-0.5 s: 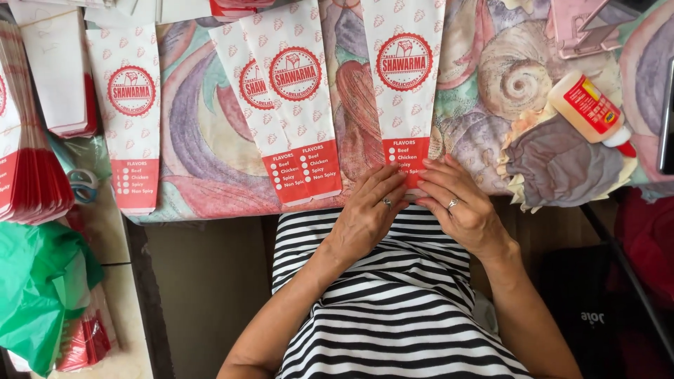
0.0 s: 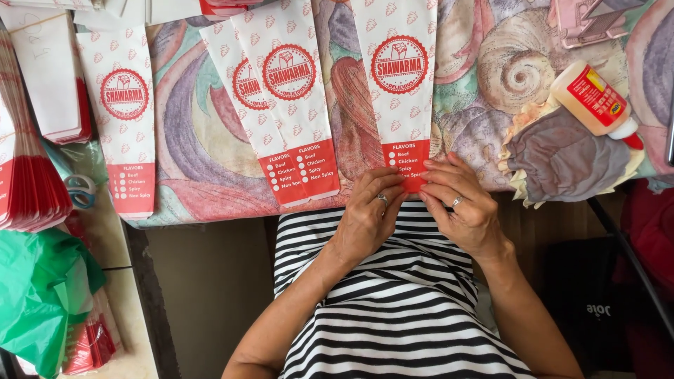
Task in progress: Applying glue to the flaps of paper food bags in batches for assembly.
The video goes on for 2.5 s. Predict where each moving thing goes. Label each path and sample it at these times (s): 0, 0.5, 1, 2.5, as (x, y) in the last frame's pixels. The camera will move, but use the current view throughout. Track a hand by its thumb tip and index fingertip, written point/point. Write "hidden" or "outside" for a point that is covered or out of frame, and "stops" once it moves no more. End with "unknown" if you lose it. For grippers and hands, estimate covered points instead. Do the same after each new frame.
red and white shawarma paper bag: (400, 91) (401, 92) (400, 91) (468, 81)
red and white shawarma paper bag: (294, 98) (294, 98) (294, 98) (397, 92)
left hand: (409, 191)/(405, 189) (395, 190)/(407, 181) (398, 190)/(405, 182) (414, 182)/(419, 152)
right hand: (416, 191)/(420, 187) (417, 185)/(423, 183) (420, 184)/(423, 177) (446, 179)/(444, 162)

